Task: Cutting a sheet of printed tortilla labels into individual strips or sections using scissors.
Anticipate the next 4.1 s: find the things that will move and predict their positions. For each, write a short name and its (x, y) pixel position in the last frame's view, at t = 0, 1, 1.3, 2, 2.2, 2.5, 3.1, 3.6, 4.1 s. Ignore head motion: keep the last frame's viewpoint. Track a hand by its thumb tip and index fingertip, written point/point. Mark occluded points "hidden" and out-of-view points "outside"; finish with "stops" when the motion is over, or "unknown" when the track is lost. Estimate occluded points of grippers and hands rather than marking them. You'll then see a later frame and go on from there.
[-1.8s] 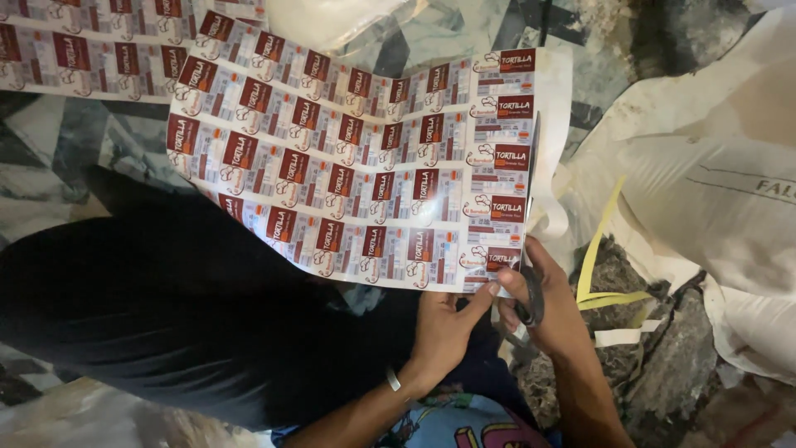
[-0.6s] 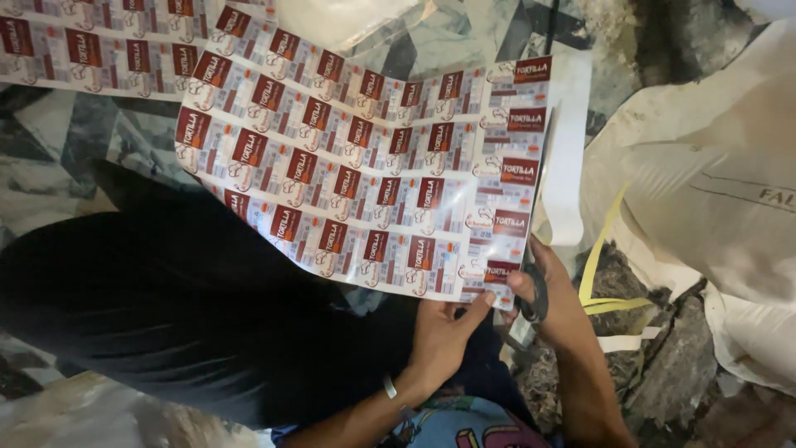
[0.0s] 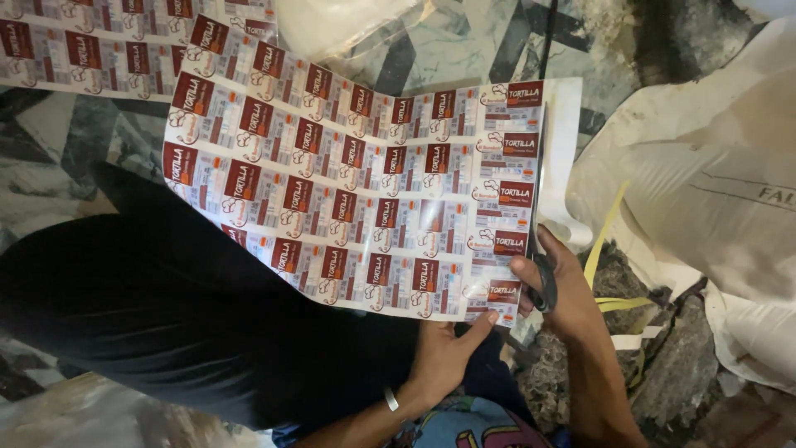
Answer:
black-handled scissors: (535, 227) (538, 228) (537, 226) (538, 234) (539, 236) (542, 228) (544, 221) (545, 219) (568, 191)
sheet of tortilla labels: (361, 193) (359, 199) (358, 200) (360, 203) (359, 206) (361, 210) (359, 216) (362, 213) (350, 166)
left hand: (494, 317)/(490, 292) (494, 322)/(491, 301) (494, 322)/(492, 303) (498, 328)/(495, 305) (498, 329)/(497, 307) (500, 332)/(497, 310) (501, 338)/(498, 316) (498, 338)/(495, 317) (405, 265)/(409, 246)
right hand: (511, 260)/(510, 228) (524, 276)/(509, 230) (513, 269)/(510, 233) (506, 268)/(509, 240) (509, 270)/(514, 235) (515, 262)/(519, 229) (519, 258)/(517, 231) (524, 251)/(522, 231) (541, 213)/(548, 211)

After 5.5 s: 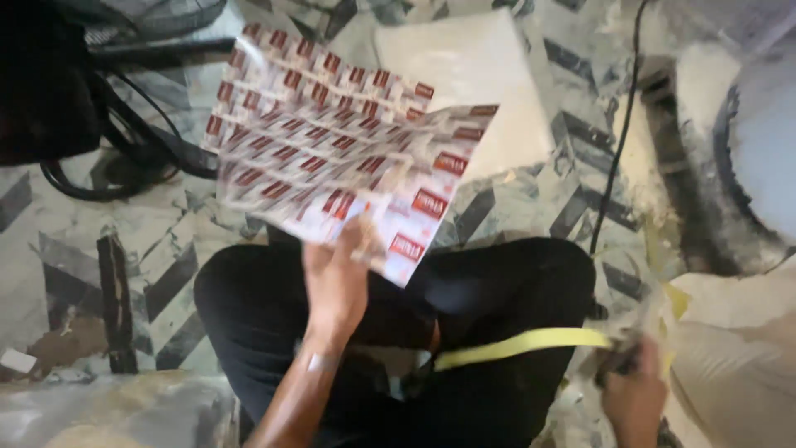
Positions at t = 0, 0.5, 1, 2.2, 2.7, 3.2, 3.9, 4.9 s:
black-handled scissors: (634, 336) (541, 262) (451, 350) (508, 363) (507, 365) (505, 366) (501, 376) (515, 383)
sheet of tortilla labels: (348, 180) (247, 294) (244, 271) (408, 236) (409, 241) (416, 240) (425, 245) (443, 257)
blank white paper strip: (535, 341) (583, 313) stops
left hand: (347, 232)/(346, 215) (372, 308)/(379, 289) (378, 280)/(377, 269) (494, 308)/(492, 301) (495, 310)/(496, 305) (495, 312)/(493, 304) (491, 315)/(488, 305) (511, 345)/(508, 337)
right hand: (602, 358)/(626, 336) (523, 290)/(521, 262) (447, 382)/(442, 348) (481, 392)/(494, 365) (480, 395)/(492, 367) (478, 395)/(491, 368) (476, 397)/(488, 371) (490, 391)/(498, 374)

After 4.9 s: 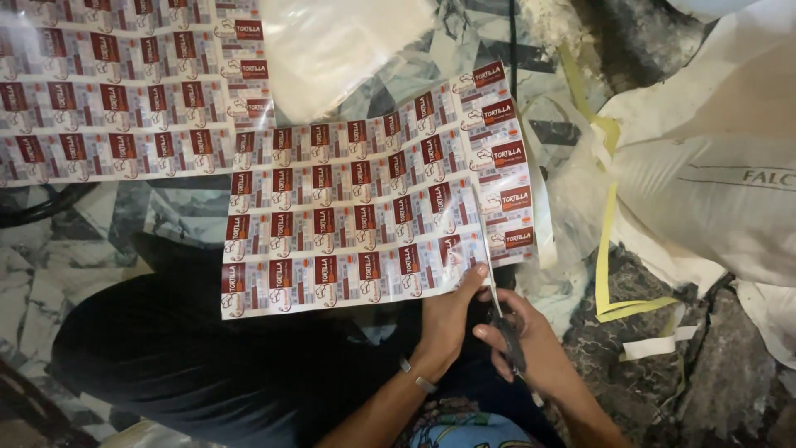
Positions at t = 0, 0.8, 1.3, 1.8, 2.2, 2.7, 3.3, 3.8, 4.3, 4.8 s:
black-handled scissors: (498, 305) (502, 289) (500, 292) (487, 283) (490, 257) (494, 255) (492, 255) (499, 250) (504, 240) (509, 234)
sheet of tortilla labels: (373, 205) (385, 197) (380, 205) (372, 211) (370, 221) (373, 216) (369, 219) (371, 231) (377, 239) (383, 246)
short strip of tortilla labels: (501, 162) (530, 172) (523, 170) (515, 178) (533, 186) (536, 188) (525, 186) (527, 197) (527, 202) (524, 206)
left hand: (480, 270)/(475, 258) (490, 280)/(483, 264) (487, 281)/(479, 262) (474, 282)/(469, 270) (478, 291)/(483, 291) (481, 294)/(484, 291) (482, 298)/(484, 296) (494, 316)/(488, 299) (499, 325)/(491, 312) (504, 337)/(491, 318)
right hand: (476, 328)/(478, 300) (479, 318)/(502, 253) (483, 319)/(498, 252) (472, 316)/(483, 249) (471, 289)/(488, 227) (475, 286)/(489, 225) (471, 281)/(488, 224) (477, 268)/(493, 217) (480, 260)/(494, 205) (482, 252)/(499, 198)

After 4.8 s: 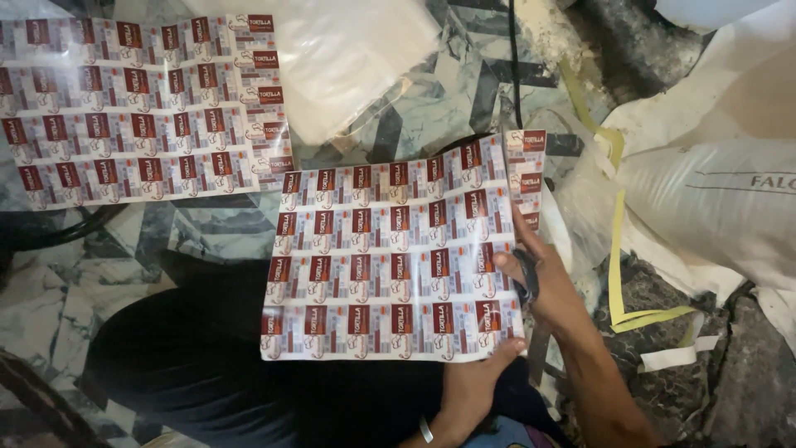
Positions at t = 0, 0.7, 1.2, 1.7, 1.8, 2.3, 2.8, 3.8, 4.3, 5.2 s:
black-handled scissors: (519, 239) (589, 181) (697, 107) (520, 216) (537, 218) (551, 352) (554, 342) (549, 339) (549, 341) (560, 328)
sheet of tortilla labels: (394, 255) (418, 286) (400, 259) (365, 186) (387, 202) (384, 227) (461, 179) (464, 195) (464, 197) (479, 211)
short strip of tortilla labels: (529, 209) (600, 385) (600, 385) (600, 385) (600, 385) (600, 385) (600, 385) (600, 385) (600, 385) hidden
left hand: (519, 343)/(505, 324) (480, 401)/(476, 348) (344, 428)/(358, 355) (425, 300)/(432, 273) (428, 276)/(441, 267) (461, 257)/(470, 260) (509, 270)/(507, 262) (513, 285)/(511, 277) (514, 287)/(511, 280) (528, 305)/(525, 294)
right hand: (491, 258)/(507, 204) (591, 196)/(579, 153) (633, 169)/(700, 82) (493, 267)/(532, 197) (503, 270)/(540, 201) (550, 422)/(552, 324) (544, 393)/(555, 313) (545, 394)/(553, 315) (541, 396)/(552, 318) (555, 377)/(560, 303)

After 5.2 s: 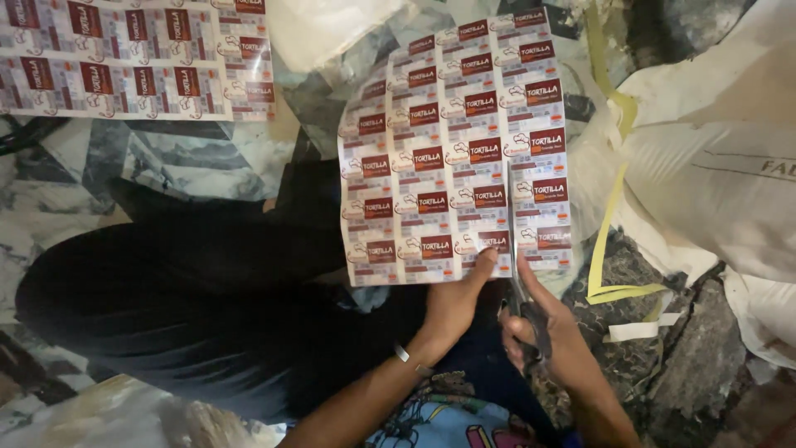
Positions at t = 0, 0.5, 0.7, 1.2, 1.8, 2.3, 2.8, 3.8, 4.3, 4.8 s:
black-handled scissors: (517, 280) (519, 279) (521, 277) (529, 271) (536, 267) (535, 265) (544, 252) (552, 230) (562, 211) (556, 188)
sheet of tortilla labels: (455, 156) (459, 156) (460, 160) (468, 174) (468, 184) (463, 183) (461, 197) (467, 222) (474, 222) (461, 225)
long strip of tortilla labels: (539, 147) (540, 146) (538, 152) (541, 163) (539, 170) (532, 168) (536, 173) (555, 156) (589, 145) (609, 119)
left hand: (490, 256)/(488, 245) (492, 259)/(491, 249) (497, 266)/(496, 255) (505, 283)/(505, 274) (512, 299)/(513, 292) (513, 300)/(514, 290) (521, 312)/(523, 298) (533, 341)/(535, 324) (540, 343)/(531, 310) (529, 342)/(513, 302)
right hand: (506, 324)/(520, 257) (500, 322)/(519, 257) (506, 322)/(522, 256) (515, 313)/(527, 250) (520, 309)/(533, 246) (520, 308)/(534, 245) (526, 294)/(549, 241) (531, 267)/(548, 202) (541, 243)/(558, 183) (533, 218)/(551, 166)

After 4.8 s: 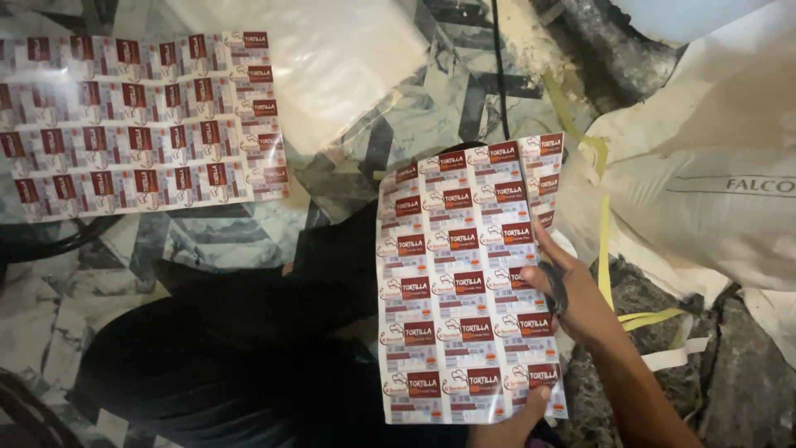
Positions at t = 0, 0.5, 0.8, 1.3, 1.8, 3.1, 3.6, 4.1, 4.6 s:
black-handled scissors: (539, 243) (533, 233) (529, 267) (545, 271) (530, 375) (499, 340) (507, 335) (507, 333) (516, 321)
sheet of tortilla labels: (463, 284) (460, 266) (448, 244) (454, 216) (447, 202) (450, 205) (459, 213) (465, 212) (475, 222)
long strip of tortilla labels: (545, 193) (532, 219) (524, 235) (524, 235) (524, 235) (524, 235) (524, 235) (524, 235) hidden
left hand: (542, 392)/(522, 353) (529, 371)/(519, 348) (512, 340)/(508, 325) (457, 305)/(463, 300) (459, 277)/(456, 267) (464, 285)/(464, 279) (474, 300)/(474, 291) (476, 303)/(477, 294) (485, 321)/(486, 310)
right hand: (522, 272)/(533, 223) (517, 259)/(534, 211) (510, 302)/(527, 242) (528, 314)/(554, 262) (535, 432)/(531, 354) (487, 385)/(500, 317) (494, 372)/(507, 302) (494, 369)/(507, 303) (506, 362)/(515, 295)

